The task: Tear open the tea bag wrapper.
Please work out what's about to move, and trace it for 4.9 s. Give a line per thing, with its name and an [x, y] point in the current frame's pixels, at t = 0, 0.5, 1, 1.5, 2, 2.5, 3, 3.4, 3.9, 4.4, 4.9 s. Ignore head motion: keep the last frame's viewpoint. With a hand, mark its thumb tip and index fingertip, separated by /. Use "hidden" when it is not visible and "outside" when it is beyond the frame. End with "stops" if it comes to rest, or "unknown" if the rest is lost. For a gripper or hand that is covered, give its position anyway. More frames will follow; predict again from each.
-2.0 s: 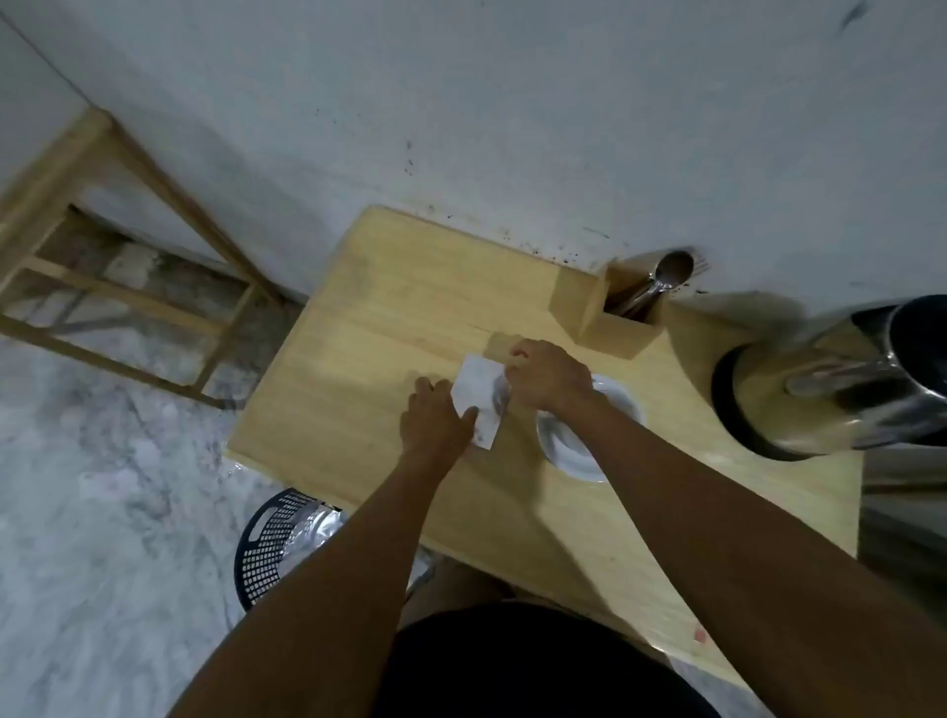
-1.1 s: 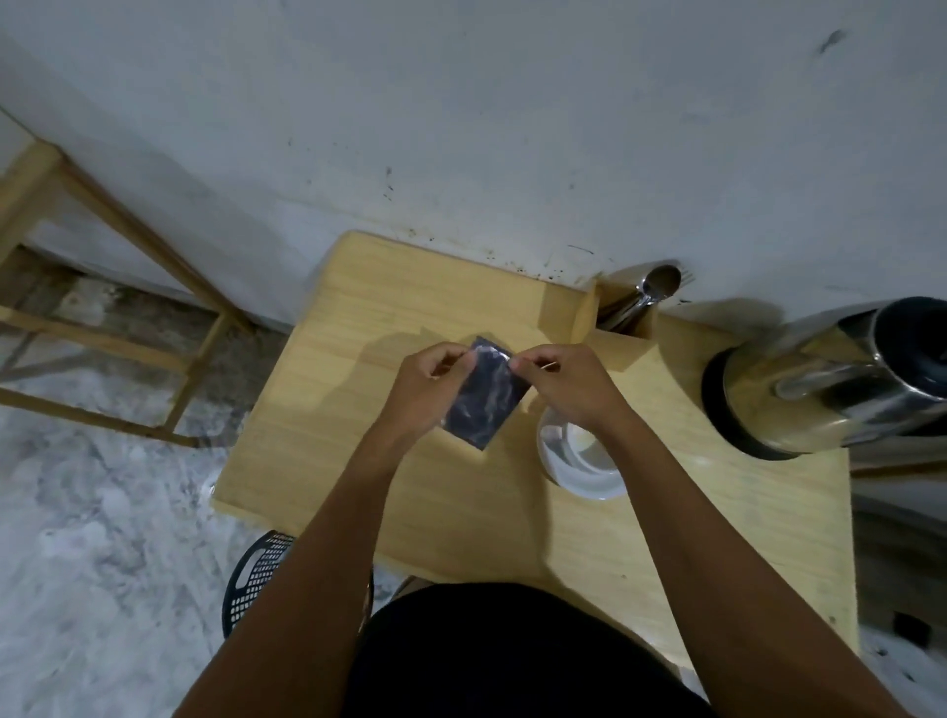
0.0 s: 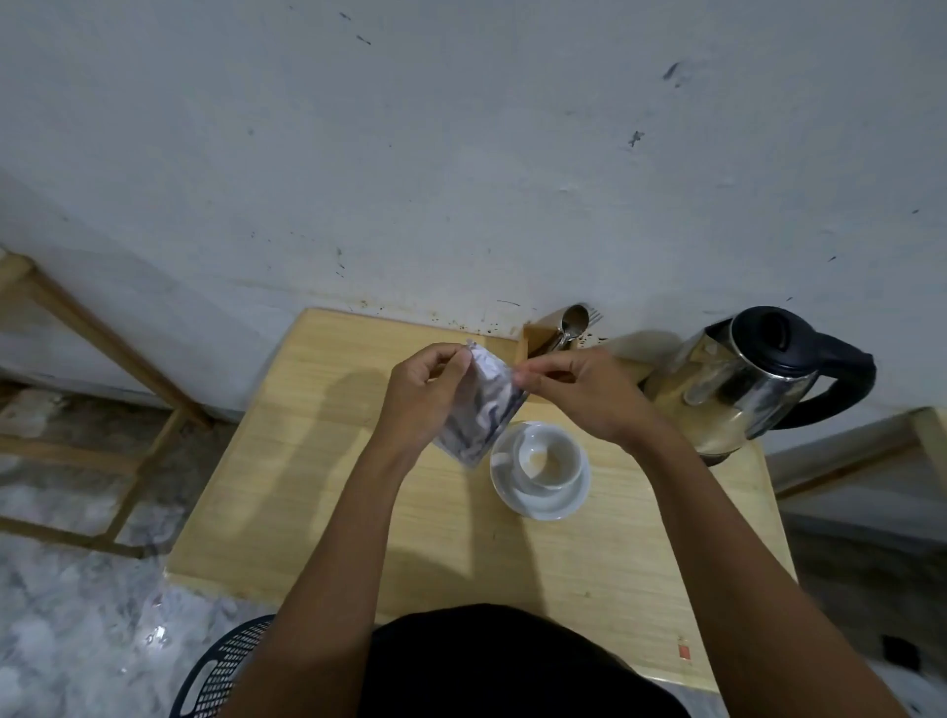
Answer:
silver foil tea sachet: [479, 406] [494, 403] [505, 402] [497, 411] [490, 405] [486, 399] [485, 406] [481, 420] [486, 403] [472, 396] [447, 390]
left hand: [466, 350]/[480, 358] [481, 353]/[492, 354] [495, 355]/[511, 357] [493, 354]/[507, 362] [488, 348]/[502, 358] [486, 348]/[500, 364] [485, 334]/[499, 351] [486, 334]/[500, 354] [485, 329]/[500, 340] [471, 346]/[488, 355] [436, 341]/[455, 348]
right hand: [513, 377]/[507, 371] [525, 360]/[519, 358] [525, 358]/[522, 364] [499, 352]/[495, 349] [496, 347]/[494, 344] [495, 348]/[496, 349] [500, 334]/[496, 340] [512, 334]/[507, 340] [502, 347]/[499, 342] [487, 346]/[486, 340] [509, 356]/[507, 355]

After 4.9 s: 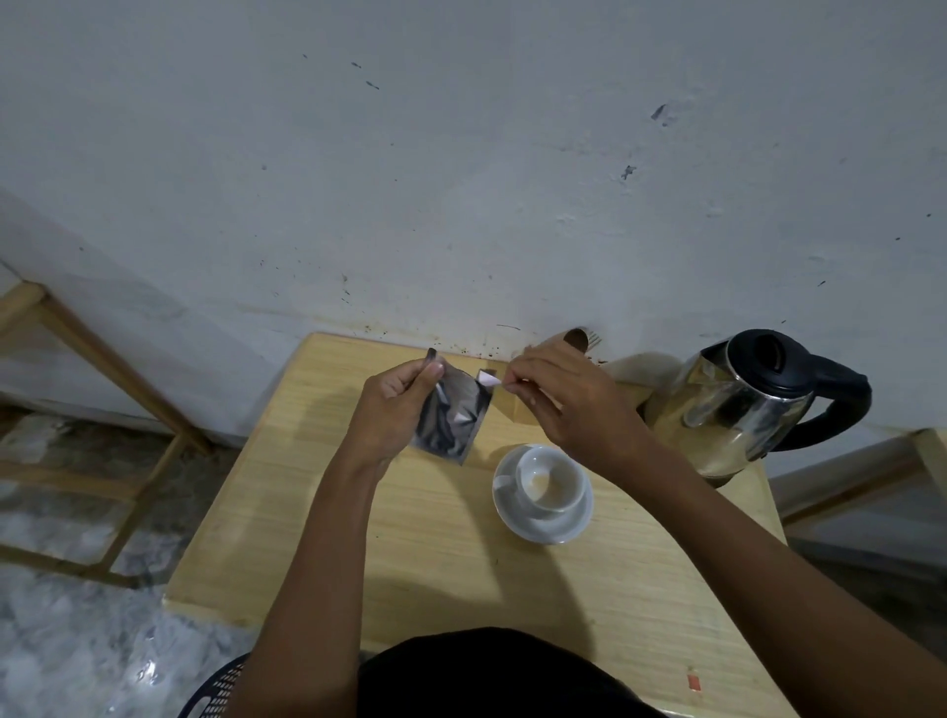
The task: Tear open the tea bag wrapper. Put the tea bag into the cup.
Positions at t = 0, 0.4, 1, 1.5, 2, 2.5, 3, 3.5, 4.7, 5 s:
silver foil tea sachet: [450, 412] [425, 425] [419, 452] [484, 444] [589, 466] [601, 489] [570, 469] [562, 467] [569, 454] [561, 453]
thin silver foil strip: [488, 379] [540, 371] hidden hidden [435, 474] stops
left hand: [439, 364]/[458, 371] [410, 379]/[425, 388] [408, 404]/[423, 409] [470, 399]/[482, 401] [564, 446]/[570, 459] [520, 493]/[525, 475] [506, 483]/[524, 480] [528, 464]/[532, 459] stops
right hand: [510, 378]/[509, 377] [574, 371]/[565, 373] [460, 438]/[459, 442] [504, 466]/[501, 464] [602, 495]/[606, 481] [621, 491]/[633, 475] [591, 444]/[577, 435] [572, 434]/[560, 426] [607, 457]/[604, 453] [599, 459]/[595, 456]

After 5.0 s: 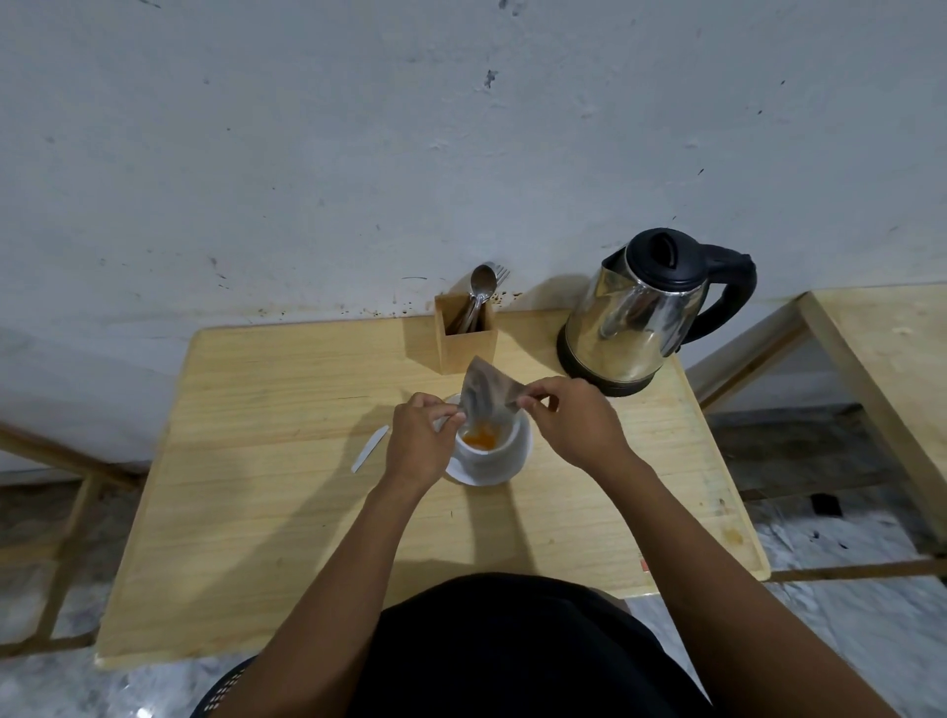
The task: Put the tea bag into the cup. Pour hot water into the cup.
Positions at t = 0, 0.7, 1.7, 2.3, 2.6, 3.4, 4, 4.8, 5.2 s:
silver foil tea sachet: [490, 395] [489, 395] [490, 397] [475, 394] [471, 396] [390, 436] stops
left hand: [460, 414]/[462, 413] [467, 416]/[469, 416] [471, 406]/[469, 410] [462, 395]/[467, 414] [462, 406]/[465, 426] [396, 458]/[370, 427] [418, 433]/[405, 419] [450, 421]/[457, 426] [450, 420]/[449, 419]
right hand: [526, 392]/[522, 390] [520, 401]/[513, 404] [532, 393]/[526, 390] [530, 410]/[527, 385] [491, 406]/[486, 422] [470, 450]/[499, 394] [488, 427]/[512, 390] [713, 275]/[737, 256] [690, 249]/[685, 259]

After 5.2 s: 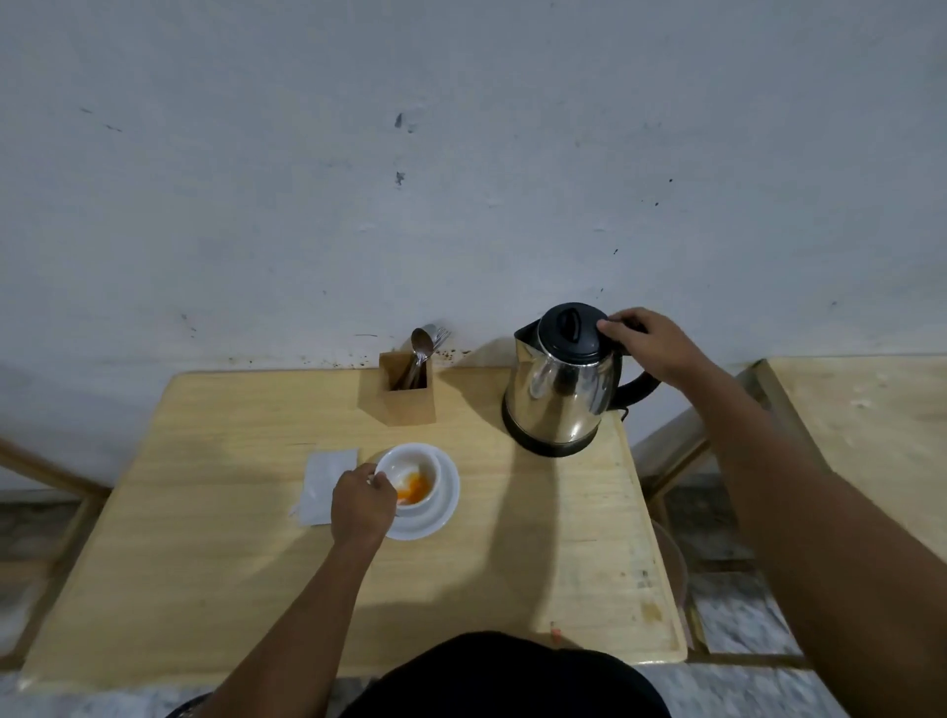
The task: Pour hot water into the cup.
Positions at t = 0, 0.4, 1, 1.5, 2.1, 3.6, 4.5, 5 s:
steel electric kettle with black handle: [562, 376] [567, 375] [569, 374] [564, 371] [536, 388] [517, 444] [516, 444] [524, 451]
left hand: [375, 473]/[380, 471] [387, 508]/[393, 505] [381, 474]/[381, 474] [380, 476]/[387, 482] [377, 473]/[382, 469] stops
right hand: [596, 323]/[601, 329] [611, 315]/[637, 360] [615, 324]/[638, 361] [603, 321]/[634, 358] [552, 327]/[616, 348] [471, 391]/[554, 383] [467, 391]/[550, 377] [475, 395]/[559, 380]

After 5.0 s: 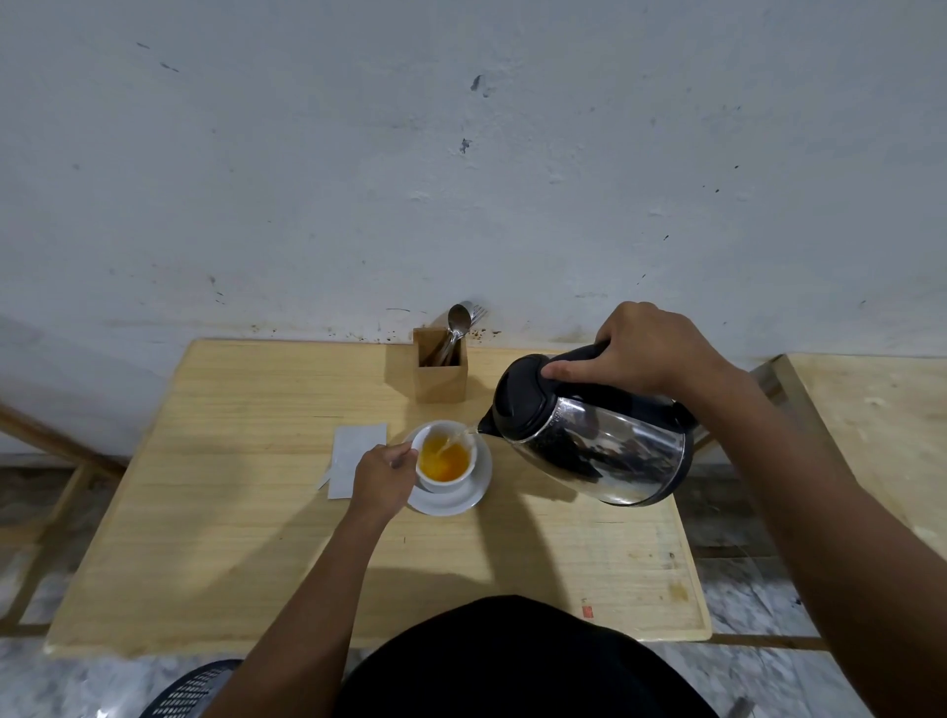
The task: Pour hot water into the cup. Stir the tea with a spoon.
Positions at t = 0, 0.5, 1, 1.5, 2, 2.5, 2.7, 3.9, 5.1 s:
steel electric kettle with black handle: [589, 431] [591, 429] [587, 427] [568, 427] [595, 392] [604, 350] [602, 353] stops
right hand: [542, 373]/[629, 362] [545, 370]/[630, 363] [544, 369]/[625, 365] [572, 375]/[636, 395] [647, 340]/[666, 370] [662, 293]/[679, 335] [660, 295]/[670, 333] [665, 327]/[693, 309] [465, 320]/[465, 331]

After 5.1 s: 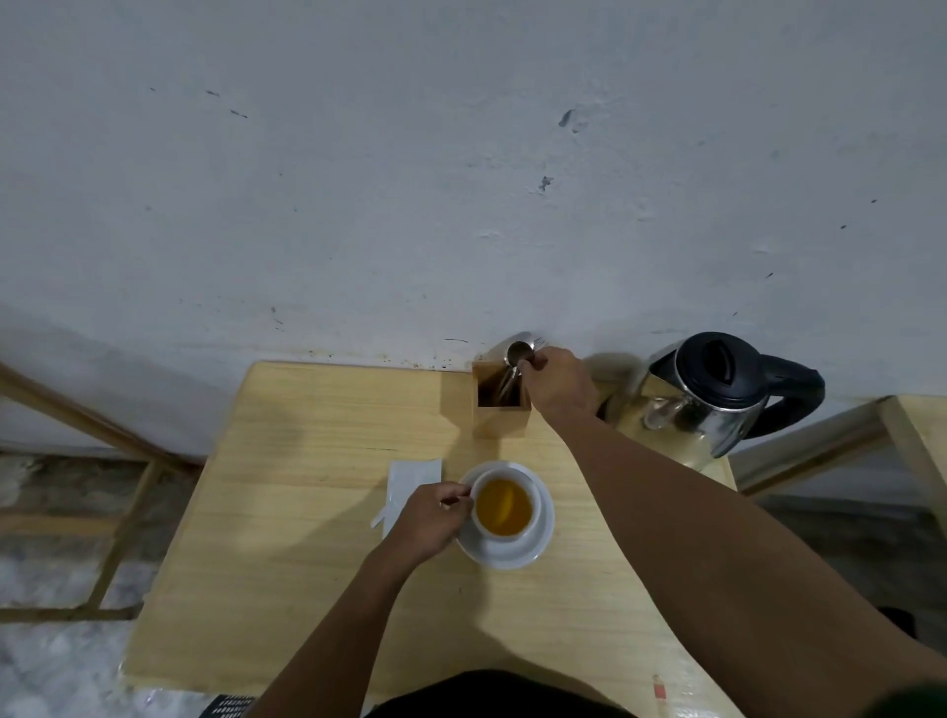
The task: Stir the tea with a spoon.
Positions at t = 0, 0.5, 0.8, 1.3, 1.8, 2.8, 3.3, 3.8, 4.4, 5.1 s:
metal spoon: [511, 372] [548, 360] [599, 452] [579, 500] [548, 505] [515, 520] [511, 525] [516, 520] [519, 512] [512, 522]
right hand: [528, 358]/[527, 368] [576, 350]/[577, 350] [617, 410]/[614, 411] [576, 499]/[560, 498] [555, 524]/[538, 509] [538, 508]/[538, 520] [523, 508]/[535, 497] [526, 499]/[543, 489] [531, 492]/[542, 484] [525, 500]/[536, 490]

